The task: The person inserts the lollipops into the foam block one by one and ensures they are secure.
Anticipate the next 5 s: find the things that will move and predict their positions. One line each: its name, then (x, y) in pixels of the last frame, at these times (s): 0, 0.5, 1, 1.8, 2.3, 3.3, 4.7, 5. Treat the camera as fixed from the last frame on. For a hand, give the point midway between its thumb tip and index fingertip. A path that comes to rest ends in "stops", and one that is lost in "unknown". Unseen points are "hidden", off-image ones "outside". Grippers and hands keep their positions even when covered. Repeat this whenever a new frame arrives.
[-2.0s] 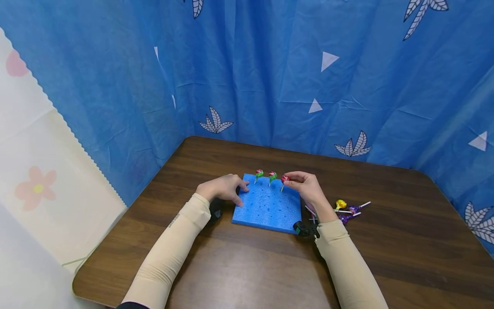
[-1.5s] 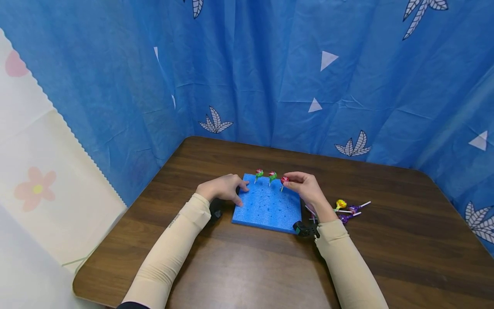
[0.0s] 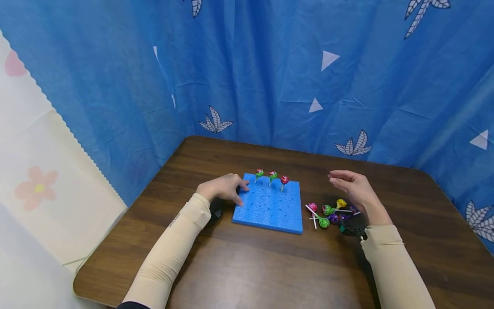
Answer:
yellow lollipop: (340, 204) (340, 204) (340, 204) (340, 204) (341, 203) (345, 191) (327, 176) (321, 174)
right hand: (331, 177) (342, 191) (343, 198) (342, 202) (344, 202) (348, 189) (331, 173) (323, 170)

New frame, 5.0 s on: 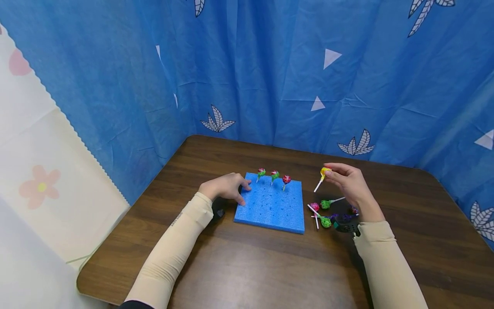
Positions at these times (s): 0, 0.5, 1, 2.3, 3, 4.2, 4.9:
yellow lollipop: (323, 173) (317, 172) (308, 171) (285, 167) (272, 170) (260, 177) (258, 179)
right hand: (325, 169) (318, 166) (310, 165) (285, 165) (270, 168) (259, 174) (257, 176)

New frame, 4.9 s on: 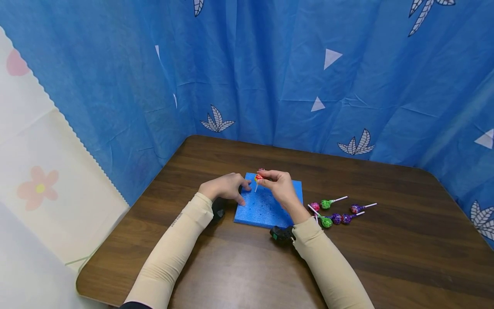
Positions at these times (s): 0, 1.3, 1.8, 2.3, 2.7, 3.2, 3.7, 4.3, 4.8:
right hand: (258, 176) (257, 180) (259, 179) (264, 177) (278, 173) (303, 178) (314, 190) (326, 192) (327, 199)

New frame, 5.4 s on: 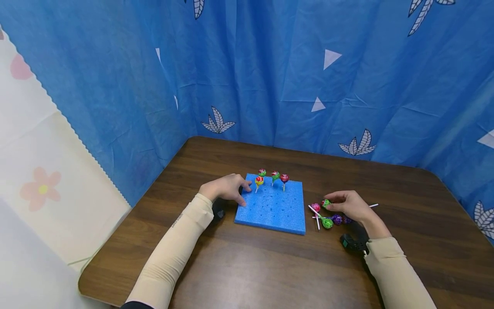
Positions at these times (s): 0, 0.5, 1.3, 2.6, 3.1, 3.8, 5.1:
green lollipop: (326, 203) (325, 205) (323, 199) (310, 183) (301, 181) (291, 179) (292, 181)
right hand: (326, 204) (325, 206) (324, 199) (312, 182) (303, 180) (292, 178) (293, 180)

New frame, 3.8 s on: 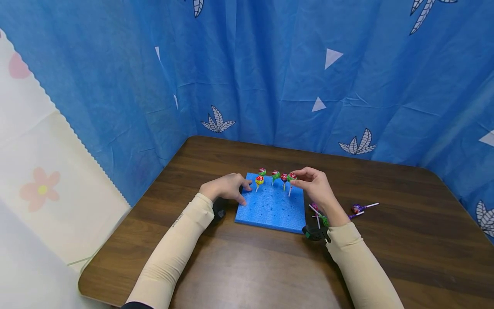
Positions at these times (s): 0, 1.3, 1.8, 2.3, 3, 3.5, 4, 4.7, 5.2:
right hand: (292, 178) (294, 180) (294, 183) (294, 183) (298, 180) (323, 178) (348, 192) (361, 208) (361, 210)

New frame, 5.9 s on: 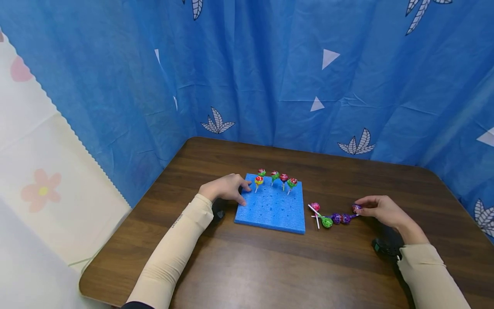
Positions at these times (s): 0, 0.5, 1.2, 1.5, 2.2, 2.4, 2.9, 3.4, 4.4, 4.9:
purple lollipop: (357, 209) (356, 204) (349, 198) (346, 196) (337, 190) (333, 188) (328, 187) (321, 185) (300, 179) (289, 178)
right hand: (357, 210) (355, 205) (348, 197) (345, 194) (337, 188) (335, 186) (329, 184) (323, 181) (302, 176) (290, 174)

